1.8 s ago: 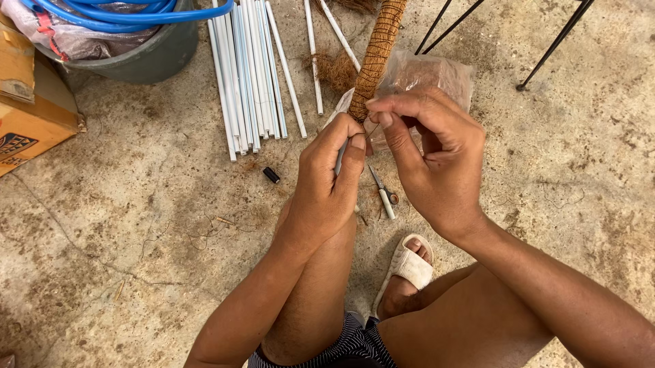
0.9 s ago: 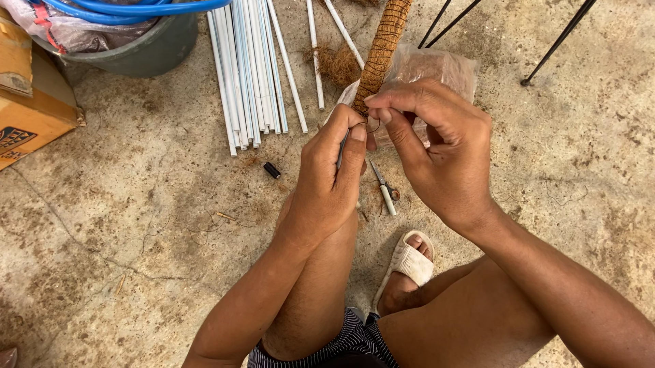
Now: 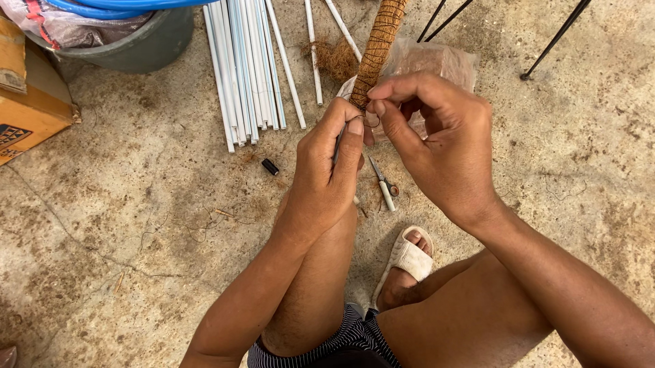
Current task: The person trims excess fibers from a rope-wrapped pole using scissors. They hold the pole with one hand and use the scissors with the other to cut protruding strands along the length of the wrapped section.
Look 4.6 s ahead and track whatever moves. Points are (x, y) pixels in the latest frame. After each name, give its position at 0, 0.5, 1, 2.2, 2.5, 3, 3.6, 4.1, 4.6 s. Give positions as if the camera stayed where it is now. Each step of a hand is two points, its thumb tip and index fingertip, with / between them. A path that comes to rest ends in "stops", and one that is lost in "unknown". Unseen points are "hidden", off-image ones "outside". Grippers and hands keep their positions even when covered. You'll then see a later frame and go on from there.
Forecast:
fiber-wrapped pole: (378, 49) (379, 50) (384, 50) (385, 56) (385, 55) (387, 56) stops
left hand: (361, 123)/(365, 140) (359, 121)/(366, 136) (361, 120)/(368, 134) (353, 118)/(363, 128) stops
right hand: (383, 103)/(376, 96) (369, 121)/(368, 108) (374, 115)/(373, 112) (371, 107)/(375, 98) (377, 109)/(384, 88) (374, 115)/(370, 114) (378, 121)/(383, 108) (376, 119)/(381, 124) (373, 116)/(368, 119)

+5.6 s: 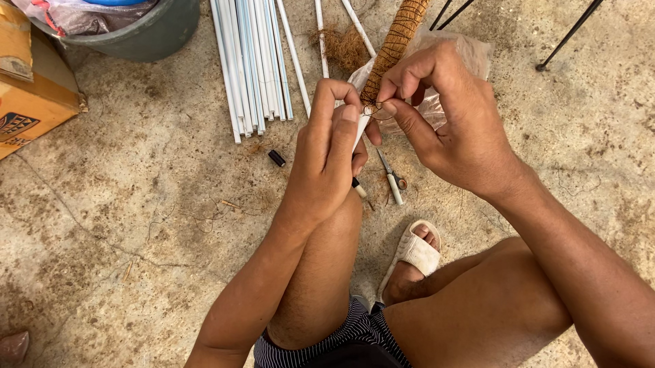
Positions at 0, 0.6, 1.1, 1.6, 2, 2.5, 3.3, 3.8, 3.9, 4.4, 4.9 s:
fiber-wrapped pole: (392, 48) (388, 46) (384, 48) (388, 47) (374, 50) (367, 49) (372, 49) (366, 50) (370, 50) (380, 50) (369, 51)
left hand: (353, 109)/(362, 110) (370, 116)/(372, 117) (364, 112)/(367, 117) (364, 114)/(367, 121) (354, 107)/(359, 114) (346, 104)/(354, 112) (352, 108)/(363, 116) (347, 106)/(355, 112) (351, 107)/(356, 110) (361, 116)/(364, 117) (350, 115)/(347, 111)
right hand: (384, 101)/(405, 91) (380, 103)/(403, 101) (361, 124)/(369, 110) (360, 113)/(369, 103) (386, 99)/(392, 103) (392, 94)/(395, 93) (371, 113)/(373, 105) (379, 103)/(372, 91) (372, 119)/(373, 101) (376, 103)/(381, 103) (380, 95)/(382, 96)

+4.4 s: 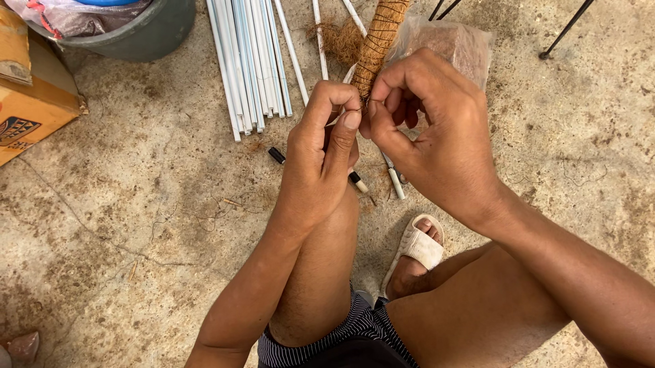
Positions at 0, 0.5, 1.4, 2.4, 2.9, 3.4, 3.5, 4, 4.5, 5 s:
fiber-wrapped pole: (377, 46) (366, 47) (352, 47) (345, 49) (337, 48) (405, 113) (428, 122) (463, 147) (442, 138) (436, 131)
left hand: (359, 114)/(362, 115) (347, 114)/(345, 109) (348, 109)/(343, 106) (326, 108)/(331, 105) (325, 103)/(326, 108) (373, 206)/(384, 213) (388, 234)/(400, 234) (409, 244)/(413, 252) (404, 245)/(408, 254) (400, 234)/(395, 232)
right hand: (374, 100)/(379, 101) (378, 92)/(380, 93) (372, 107)/(375, 103) (373, 106)/(378, 107) (382, 100)/(384, 102) (407, 221)/(414, 209) (408, 250)/(415, 241) (432, 275)/(434, 259) (428, 275)/(425, 247) (424, 269)/(422, 242)

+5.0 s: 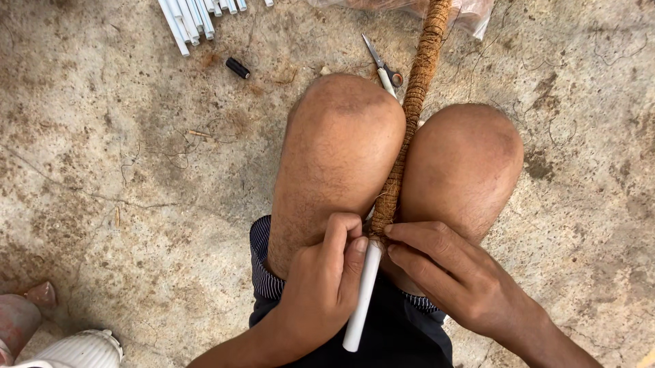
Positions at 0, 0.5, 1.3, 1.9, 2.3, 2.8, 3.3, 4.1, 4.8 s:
fiber-wrapped pole: (413, 104) (393, 122) stops
left hand: (364, 239)/(360, 231) (363, 248)/(357, 233) (371, 262)/(373, 241) (364, 252)/(374, 235) (383, 253)/(378, 244) (377, 236)/(369, 228) (363, 263)/(387, 243) (347, 270)/(378, 251) (346, 265)/(377, 247)
right hand: (396, 277)/(394, 247) (407, 265)/(396, 232) (398, 283)/(389, 246) (407, 278)/(404, 250) (405, 278)/(406, 253) (414, 294)/(404, 266) (407, 292)/(406, 270) (449, 300)/(451, 291) (477, 321)/(477, 307)

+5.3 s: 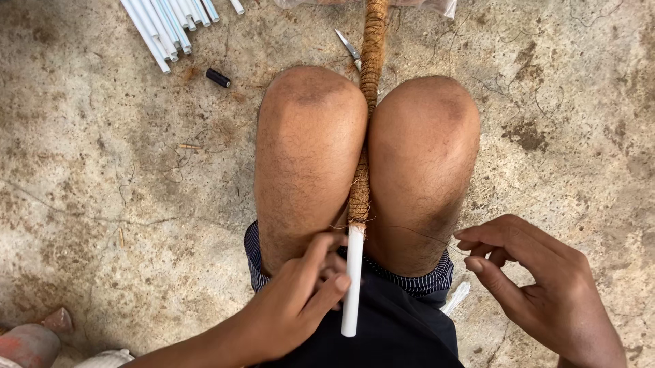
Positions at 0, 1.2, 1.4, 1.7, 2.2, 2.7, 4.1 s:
fiber-wrapped pole: (369, 84) (470, 40) (500, 48) (260, 38) (271, 27) (114, 132) outside
scissors with white handle: (354, 55) (354, 55) (354, 55) (354, 55) (371, 72) (287, 91) (41, 363)
left hand: (346, 274)/(343, 247) (395, 251)/(411, 245) (392, 237)/(410, 232) (326, 191)/(338, 162) (326, 188)/(317, 156) (273, 216)/(270, 212) (69, 287)/(80, 269)
right hand: (472, 259)/(467, 244) (395, 203)/(383, 186) (447, 177)/(418, 152) (388, 117)/(390, 115) (379, 95)/(383, 71) (298, 100)/(290, 89) (181, 349)/(73, 300)

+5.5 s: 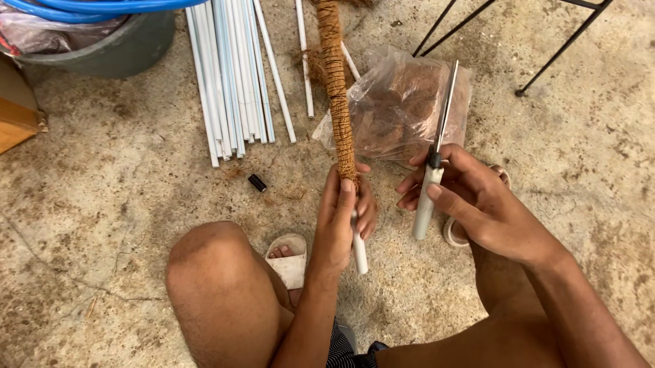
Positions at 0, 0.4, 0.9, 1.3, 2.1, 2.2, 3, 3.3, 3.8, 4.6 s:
fiber-wrapped pole: (337, 94) (341, 106) (337, 105) (353, 120) (364, 123) (354, 123) (313, 120) (318, 119) (266, 124) (383, 116)
scissors with white handle: (434, 160) (409, 188) (450, 158) (443, 160) (420, 154) (409, 148) (405, 159) (399, 163) (408, 156) (454, 157)
left hand: (348, 183)/(368, 172) (355, 185)/(370, 173) (351, 181)/(365, 165) (403, 201)/(385, 185) (399, 201)/(401, 189) (391, 198)/(399, 180) (375, 195)/(381, 189) (361, 195)/(372, 190) (366, 197)/(365, 194) (372, 188)/(386, 182)
right hand: (435, 196)/(415, 173) (394, 214)/(403, 199) (437, 172)/(422, 184) (431, 161)/(418, 186) (390, 178)/(398, 154) (385, 183)/(399, 145) (413, 179)/(417, 157) (409, 179)/(418, 158) (395, 193)/(408, 168) (431, 170)/(423, 167)

